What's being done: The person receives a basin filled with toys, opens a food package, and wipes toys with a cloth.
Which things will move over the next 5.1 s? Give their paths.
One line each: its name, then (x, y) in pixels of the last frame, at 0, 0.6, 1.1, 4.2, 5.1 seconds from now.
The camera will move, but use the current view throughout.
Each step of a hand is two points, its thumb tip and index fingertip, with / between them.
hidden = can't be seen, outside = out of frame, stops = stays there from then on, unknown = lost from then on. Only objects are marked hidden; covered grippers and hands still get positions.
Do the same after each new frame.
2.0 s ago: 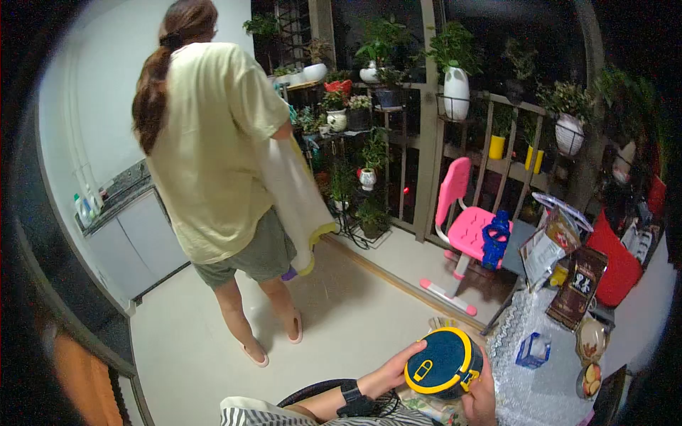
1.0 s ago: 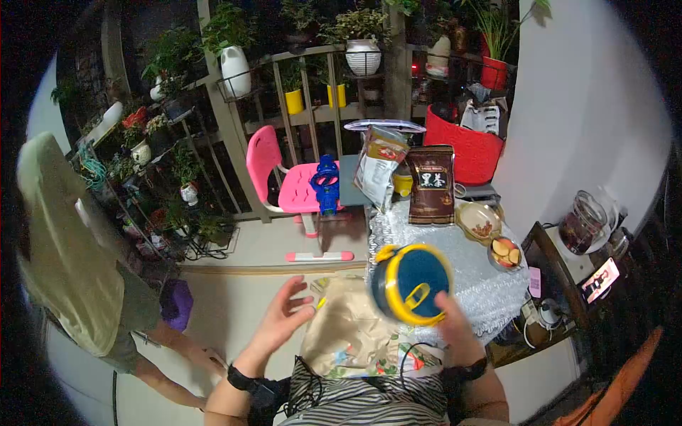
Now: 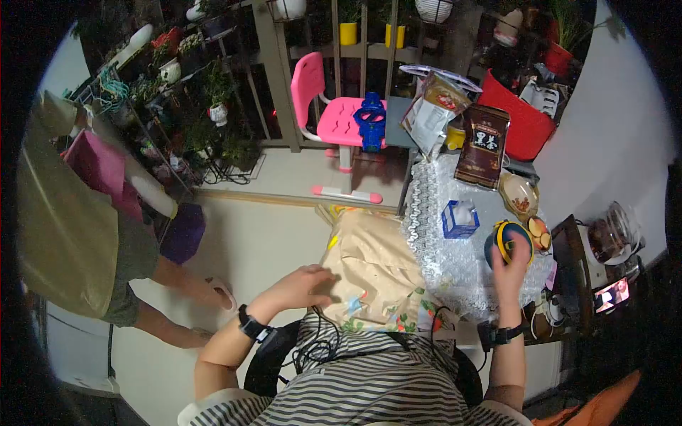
left hand: (331, 303)/(336, 277) (232, 266)/(235, 253) (53, 130)/(47, 140) unknown
right hand: (496, 248)/(511, 234) (380, 322)/(374, 305) (386, 317)/(381, 305) unknown

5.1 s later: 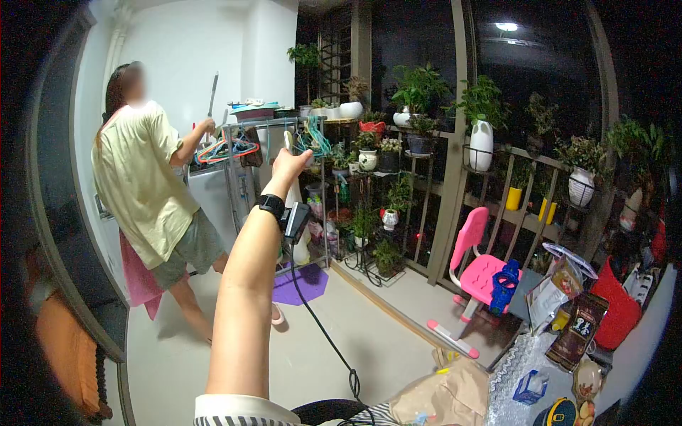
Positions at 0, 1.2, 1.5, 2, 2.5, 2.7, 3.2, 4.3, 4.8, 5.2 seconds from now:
green and purple basin of toys: (255, 111) (255, 111) (296, 169) (323, 240) (362, 327) (396, 355) (453, 408) (442, 407) stops
cream cloth: (253, 102) (253, 102) (253, 102) (253, 102) (253, 102) (253, 102) (253, 102) (468, 381) (456, 398) (453, 413)
left hand: (310, 152)/(286, 153) (296, 143)/(293, 161) (293, 149)/(305, 159) (312, 265)/(328, 260) (340, 369)/(356, 364) (368, 386)/(384, 390) (406, 402)/(414, 402) (381, 407)/(375, 400) (453, 390)/(467, 373) (452, 397)/(462, 379)
right hand: outside outside outside (443, 327)/(430, 320) (413, 338)/(412, 332) (442, 369)/(442, 357) outside/(491, 415) (465, 408)/(480, 384) (469, 408)/(474, 399) (520, 388)/(542, 377)

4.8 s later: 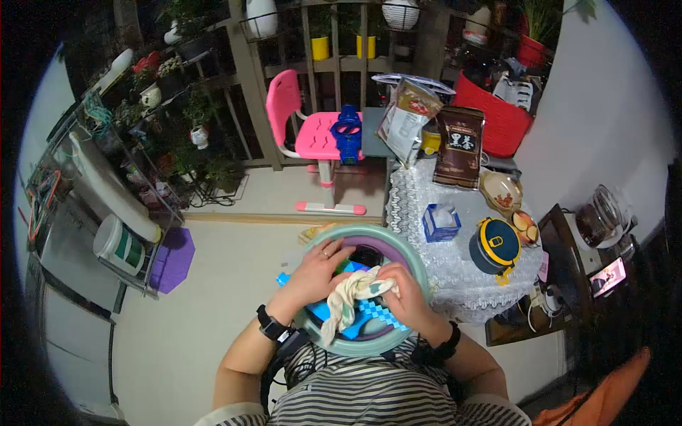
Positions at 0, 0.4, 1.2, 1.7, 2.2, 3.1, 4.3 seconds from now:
round blue and yellow lunch box: (494, 245) (494, 245) (494, 245) (495, 246) (489, 229) stops
cream cloth: (355, 293) (375, 295) stops
blue tissue pack: (441, 222) (440, 220) (469, 190) stops
left hand: (349, 277)/(351, 251) (356, 284)/(352, 258) (360, 278)/(354, 254) (360, 280)/(354, 255) (359, 280)/(352, 256) (359, 279)/(352, 256) (365, 278)/(356, 255)
right hand: (381, 290)/(378, 279) (428, 234)/(447, 212) (460, 198)/(488, 184) (495, 254)/(523, 232) (483, 243)/(511, 215) (471, 243)/(470, 242) (502, 304)/(499, 302)

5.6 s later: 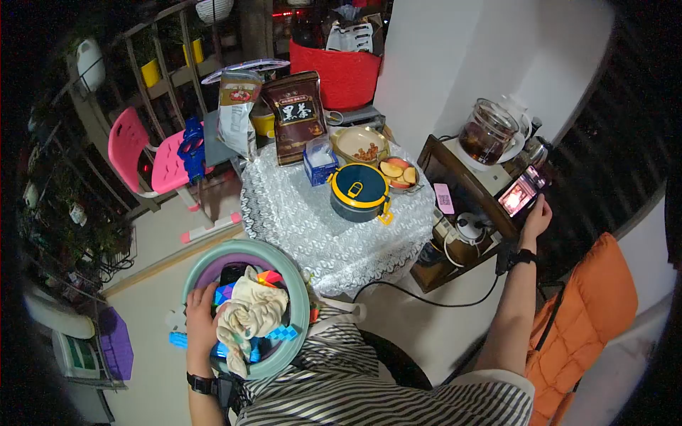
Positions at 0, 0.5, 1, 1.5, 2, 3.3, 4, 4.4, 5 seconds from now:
cream cloth: (250, 312) (250, 312) (255, 268) (279, 258) (203, 299) (211, 322) (244, 322) stops
rainbow snake puzzle toy: (240, 285) (240, 285) (240, 285) (240, 282) (215, 258) (198, 273) (225, 301) (226, 292) (214, 293)
roasted seaweed package: (239, 113) (239, 113) (239, 113) (239, 113) (239, 113) (239, 113) (239, 113) (238, 110) (218, 104)
left hand: (228, 306)/(214, 286) (218, 313)/(217, 297) (189, 349)/(175, 323) (213, 300)/(211, 278) (227, 328)/(225, 331) (235, 338)/(224, 315) (210, 334)/(197, 311) (215, 339)/(199, 303) (207, 346)/(193, 310)
right hand: (538, 193)/(534, 200) (302, 288)/(294, 271) (255, 259)/(247, 253) (293, 243)/(272, 232) (204, 335)/(193, 317) (214, 327)/(206, 286) (242, 280)/(238, 261) (259, 89)/(274, 83) (223, 71)/(231, 67)

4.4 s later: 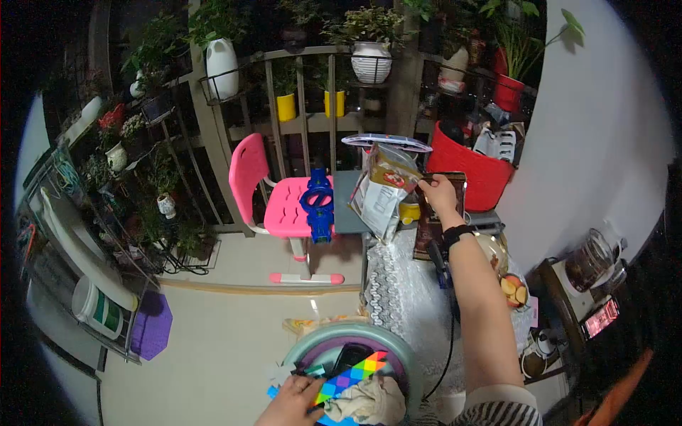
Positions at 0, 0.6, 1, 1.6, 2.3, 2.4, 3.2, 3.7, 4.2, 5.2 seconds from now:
rainbow snake puzzle toy: (353, 376) (346, 377) (339, 395) (339, 395) (339, 395) (339, 395) (339, 395) (339, 395) (339, 395) (345, 374)
roasted seaweed package: (385, 190) (371, 181) (369, 264) outside outside outside outside outside outside (395, 189)
left hand: (323, 411)/(321, 378) (319, 419)/(316, 385) outside/(265, 410) unknown
right hand: (419, 182)/(431, 178) (397, 155)/(402, 153) (416, 205)/(423, 202) outside outside unknown

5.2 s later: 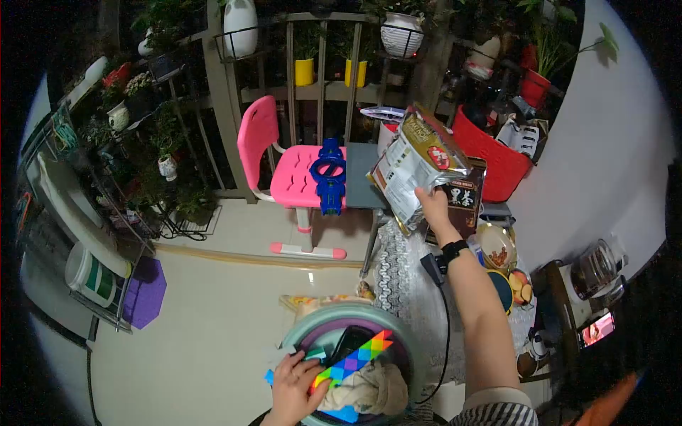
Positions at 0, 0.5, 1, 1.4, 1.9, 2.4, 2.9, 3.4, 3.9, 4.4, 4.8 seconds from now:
cream cloth: (368, 390) (368, 390) (368, 390) (355, 386) (336, 380) (375, 366) stops
rainbow snake puzzle toy: (353, 361) (355, 359) (352, 373) (361, 369) (397, 367) (342, 403) (344, 402) (344, 403) (343, 403) stops
roasted seaweed package: (418, 167) (403, 171) stops
apple slice: hidden hidden hidden hidden hidden hidden (527, 294) (527, 290) (527, 286) (537, 273) hidden
left hand: (330, 383)/(323, 371) (328, 379)/(322, 367) (332, 393)/(321, 376) (337, 389)/(334, 367) (351, 406)/(352, 393) (331, 408)/(327, 393) (336, 409)/(332, 393) stops
right hand: (416, 189)/(422, 183) (408, 201)/(428, 192) (405, 345)/(402, 325) (376, 399)/(370, 392) (359, 402)/(352, 390) (436, 363)/(440, 352) (528, 301)/(537, 302) (524, 297)/(533, 297) (520, 291)/(532, 289) (533, 276)/(533, 277) unknown

